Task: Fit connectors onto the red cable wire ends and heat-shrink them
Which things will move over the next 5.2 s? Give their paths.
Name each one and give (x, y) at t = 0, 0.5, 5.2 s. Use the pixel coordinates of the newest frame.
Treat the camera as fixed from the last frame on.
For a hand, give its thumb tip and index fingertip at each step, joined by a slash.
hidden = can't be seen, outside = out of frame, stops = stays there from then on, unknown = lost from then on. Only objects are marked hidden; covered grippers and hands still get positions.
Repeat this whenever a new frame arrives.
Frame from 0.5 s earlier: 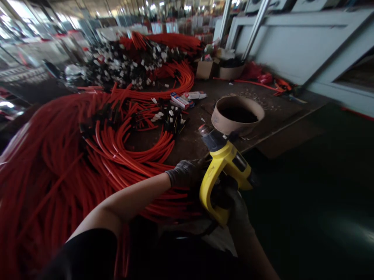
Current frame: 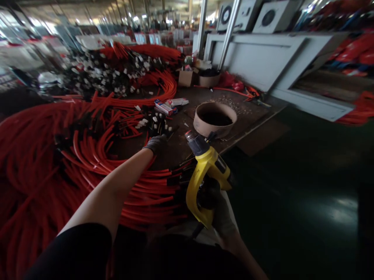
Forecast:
red cable with wire ends: (163, 134) (169, 140) hidden
left hand: (171, 143)/(168, 140) (173, 142)/(169, 141) (176, 148)/(176, 147)

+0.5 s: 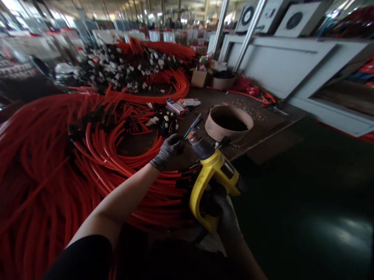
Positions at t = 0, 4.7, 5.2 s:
yellow heat gun: (215, 171) (223, 170) (221, 168)
left hand: (189, 141)/(183, 140) (188, 147)/(188, 147) (182, 161)/(182, 157)
right hand: (214, 193)/(212, 186) (220, 194)/(220, 187) (221, 188)/(220, 187)

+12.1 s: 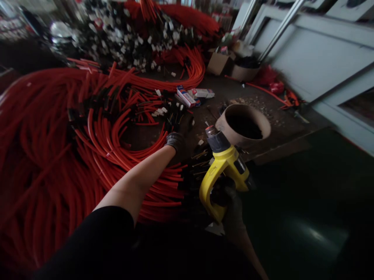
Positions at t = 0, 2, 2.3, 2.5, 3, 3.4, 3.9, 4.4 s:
red cable with wire ends: hidden hidden hidden hidden (187, 125) (187, 125) (188, 128) (201, 134)

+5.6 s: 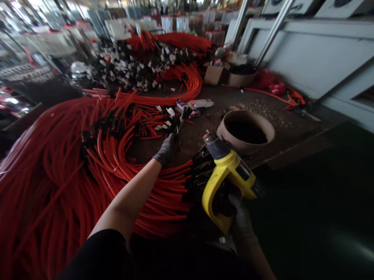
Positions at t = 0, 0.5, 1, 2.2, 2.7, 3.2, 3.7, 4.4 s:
yellow heat gun: (229, 173) (228, 169) (227, 171) (230, 173) (228, 168) (226, 168) (231, 170) (234, 166)
red cable with wire ends: (176, 132) (188, 147) (195, 151) hidden hidden hidden hidden hidden
red cable with wire ends: hidden hidden hidden (181, 135) (192, 145) (195, 146) hidden hidden
red cable with wire ends: hidden hidden hidden hidden hidden hidden (189, 139) (198, 140)
left hand: (183, 142)/(180, 140) (193, 147)/(187, 151) (202, 165)/(198, 154) (183, 143)/(180, 137) (198, 144)/(192, 147) (203, 155)/(200, 152) (194, 146)/(192, 143) (208, 139)/(199, 141)

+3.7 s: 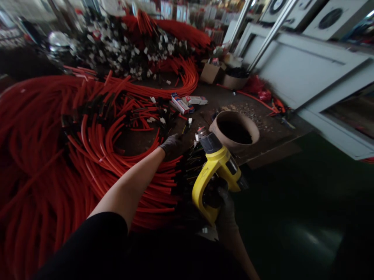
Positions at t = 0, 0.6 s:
red cable with wire ends: (182, 135) (192, 135)
left hand: (186, 141)/(184, 138) (201, 135)/(192, 136)

